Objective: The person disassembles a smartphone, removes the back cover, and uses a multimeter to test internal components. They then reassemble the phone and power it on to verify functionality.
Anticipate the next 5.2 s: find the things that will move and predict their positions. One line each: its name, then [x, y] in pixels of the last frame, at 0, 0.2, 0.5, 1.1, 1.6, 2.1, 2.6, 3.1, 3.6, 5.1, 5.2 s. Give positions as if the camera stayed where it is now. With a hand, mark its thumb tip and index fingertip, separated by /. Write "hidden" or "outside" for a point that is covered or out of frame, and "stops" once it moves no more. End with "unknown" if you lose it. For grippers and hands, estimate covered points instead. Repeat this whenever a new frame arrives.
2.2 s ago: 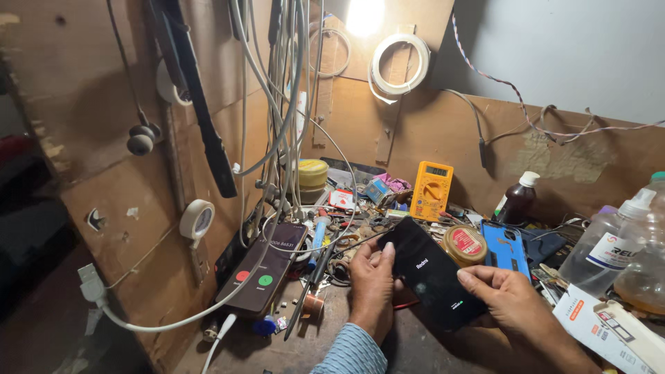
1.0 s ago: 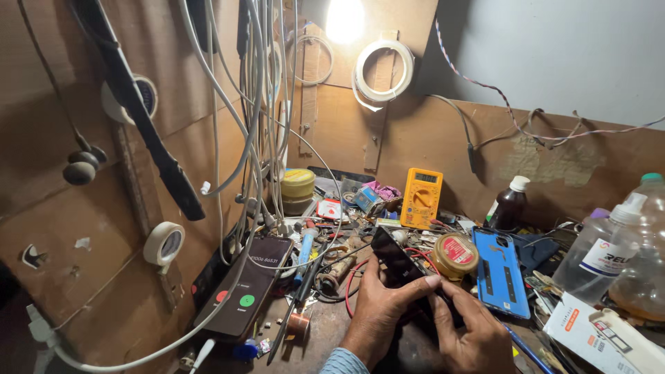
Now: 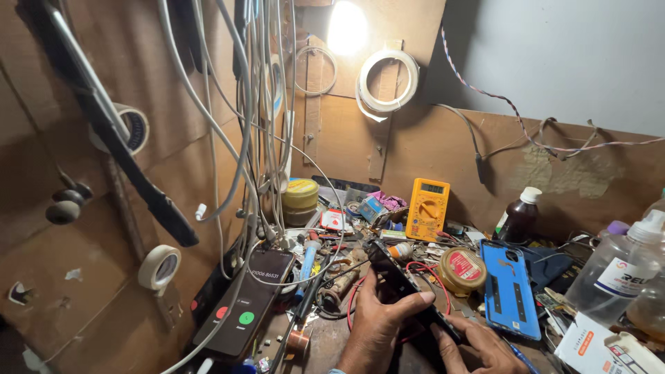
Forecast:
black Redmi smartphone: [409, 291] [413, 291] [414, 291] [429, 290] [429, 285] [421, 278] [425, 283] [433, 282] [432, 281] stops
left hand: [425, 296]/[406, 257] [427, 294]/[407, 263] [427, 292]/[406, 266] [417, 282]/[409, 261] [405, 282]/[386, 251] [425, 281]/[417, 268] [418, 272]/[406, 270] [409, 283]/[402, 257] [417, 287]/[412, 255] [396, 268]/[407, 256] [396, 267]/[407, 256]
right hand: [442, 333]/[448, 314] [441, 333]/[449, 314] [439, 329]/[446, 312] [457, 313]/[463, 305] [462, 306]/[463, 308] [444, 316]/[456, 302] [453, 314]/[462, 303] [461, 309]/[471, 306] [467, 305]/[468, 310] stops

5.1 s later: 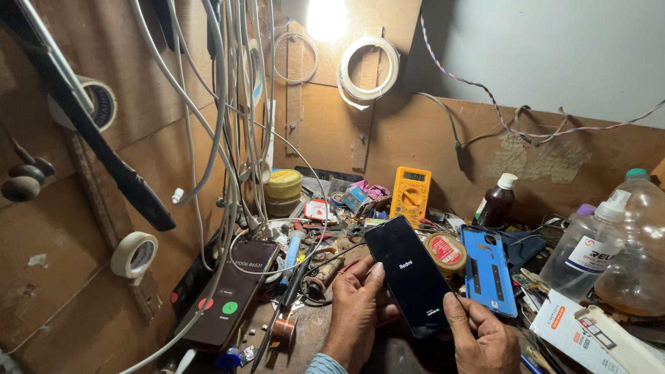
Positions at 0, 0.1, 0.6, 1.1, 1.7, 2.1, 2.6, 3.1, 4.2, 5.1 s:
black Redmi smartphone: [412, 275] [411, 276] [410, 274] [410, 271] [397, 269] [395, 270] [393, 272] [399, 274] [383, 280] [386, 283]
left hand: [381, 264]/[392, 251] [381, 263]/[392, 251] [380, 263]/[390, 249] [385, 266]/[388, 247] [371, 261]/[371, 237] [372, 262]/[373, 239] [369, 261]/[374, 240] [374, 263]/[378, 242] [361, 263]/[357, 249] [360, 263]/[356, 250]
right hand: [449, 300]/[449, 305] [450, 300]/[447, 304] [448, 300]/[449, 303] [444, 300]/[442, 302] [453, 294]/[440, 300] [442, 300]/[443, 287] [418, 311]/[420, 291] [441, 294]/[444, 270] [389, 329]/[415, 279] [458, 280]/[502, 270]

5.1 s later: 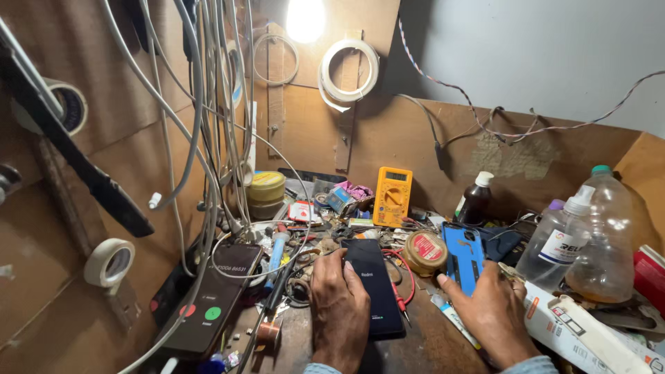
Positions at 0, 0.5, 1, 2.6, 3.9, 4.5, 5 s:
black Redmi smartphone: [373, 286] [375, 278] [382, 285] hidden [360, 271] stops
blue phone back cover: [465, 262] [467, 263] [481, 258] [376, 264] [327, 250] [336, 250] [340, 260]
small cleaning brush: hidden hidden hidden [557, 303] [375, 303] [379, 300] [396, 293]
left hand: [347, 267]/[343, 253] [354, 261]/[351, 245] [366, 257]/[368, 241] [364, 250]/[372, 236] [290, 234]/[337, 220] [298, 234]/[350, 225] [304, 237]/[353, 234]
right hand: [442, 280]/[484, 268] [444, 286]/[491, 274] [463, 282]/[520, 260] [547, 320]/[550, 313] [396, 320]/[376, 291] [401, 320]/[380, 288] [406, 321]/[393, 285]

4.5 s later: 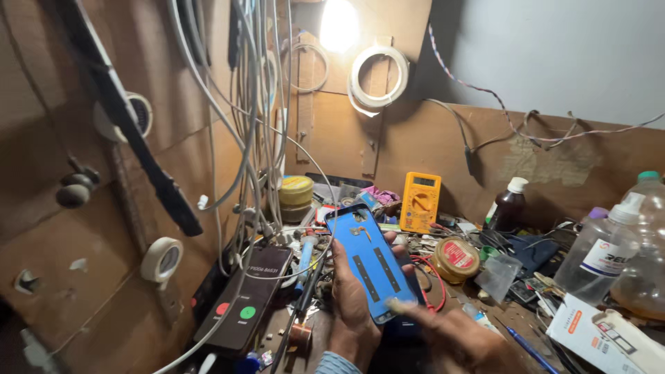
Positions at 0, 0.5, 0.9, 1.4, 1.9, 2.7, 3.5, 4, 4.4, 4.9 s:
blue phone back cover: [371, 263] [376, 273] [378, 274] [379, 277] [374, 277] [380, 269] [384, 276] [422, 304] [462, 357] [484, 328]
small cleaning brush: [412, 314] [428, 307] [423, 302] [408, 281] [412, 299] [409, 324] [416, 312] [487, 320] [525, 300] [559, 297]
left hand: [328, 243]/[381, 235] [334, 246]/[384, 245] [339, 246]/[391, 252] [343, 246]/[387, 249] [336, 248]/[387, 252] [333, 243]/[397, 242] [340, 249]/[403, 249] [385, 252]/[446, 270] [467, 313]/[478, 331] [459, 322]/[466, 311]
right hand: [436, 336]/[413, 302] [438, 337]/[424, 298] [433, 328]/[420, 290] [418, 306]/[408, 273] [424, 322]/[410, 286] [427, 341]/[418, 311] [412, 339]/[403, 303] [494, 338]/[494, 340] [520, 306]/[518, 320] [535, 298]/[536, 301]

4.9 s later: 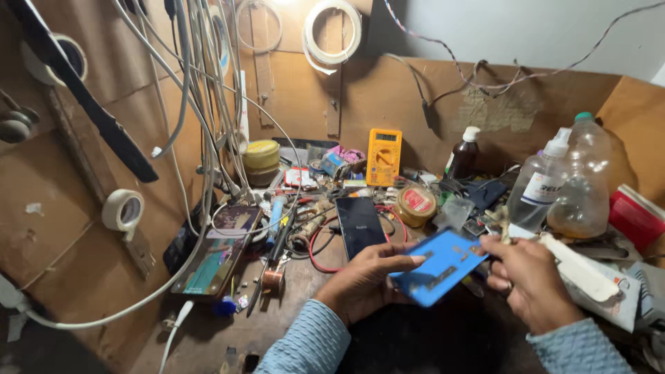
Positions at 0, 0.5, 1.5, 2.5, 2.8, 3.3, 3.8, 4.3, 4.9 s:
blue phone back cover: [441, 268] [435, 268] [433, 278] [440, 270] [432, 278] [429, 284] [427, 283] [433, 282] [433, 282]
small cleaning brush: [505, 235] [521, 236] [432, 261] [490, 235] [459, 226] [457, 241] [467, 249] [471, 232] [462, 243]
left hand: [415, 263]/[423, 254] [405, 282]/[411, 263] [409, 288]/[418, 275] [415, 277]/[421, 256] [435, 265]/[435, 242] [430, 272]/[428, 239] [430, 270]/[426, 241] [434, 268]/[433, 236] [433, 267]/[432, 240]
right hand: [485, 239]/[486, 241] [503, 236]/[501, 250] [445, 289]/[430, 257] [482, 243]/[485, 255] [462, 236]/[460, 243] [478, 260]/[463, 237] [485, 270]/[467, 248] [494, 258]/[480, 238] [486, 260]/[476, 245]

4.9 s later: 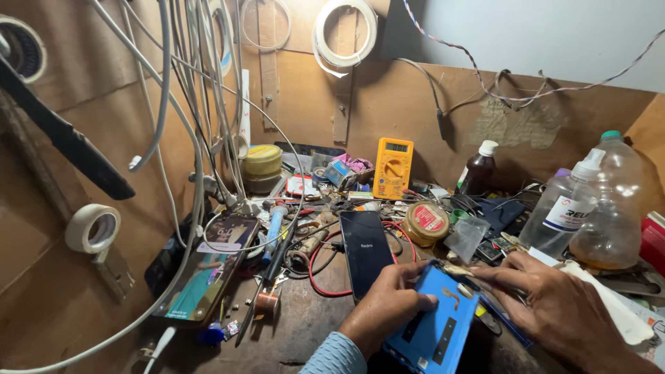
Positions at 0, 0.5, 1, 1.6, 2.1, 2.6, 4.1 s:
blue phone back cover: [433, 318] [431, 314] [436, 313] [444, 309] [448, 311] [450, 315] [444, 314]
small cleaning brush: [468, 274] [472, 274] [490, 280] [485, 285] [490, 291] [494, 293] [484, 282]
left hand: [435, 302]/[434, 269] [432, 299]/[441, 285] [431, 298]/[440, 288] [436, 298]/[444, 278] [439, 300]/[448, 280] [440, 302]/[442, 280] [436, 298]/[437, 275]
right hand: [493, 295]/[483, 277] [496, 295]/[490, 277] [506, 302]/[500, 285] [506, 306]/[501, 288] [508, 309]/[500, 292] [508, 309]/[504, 294] [516, 310]/[512, 293]

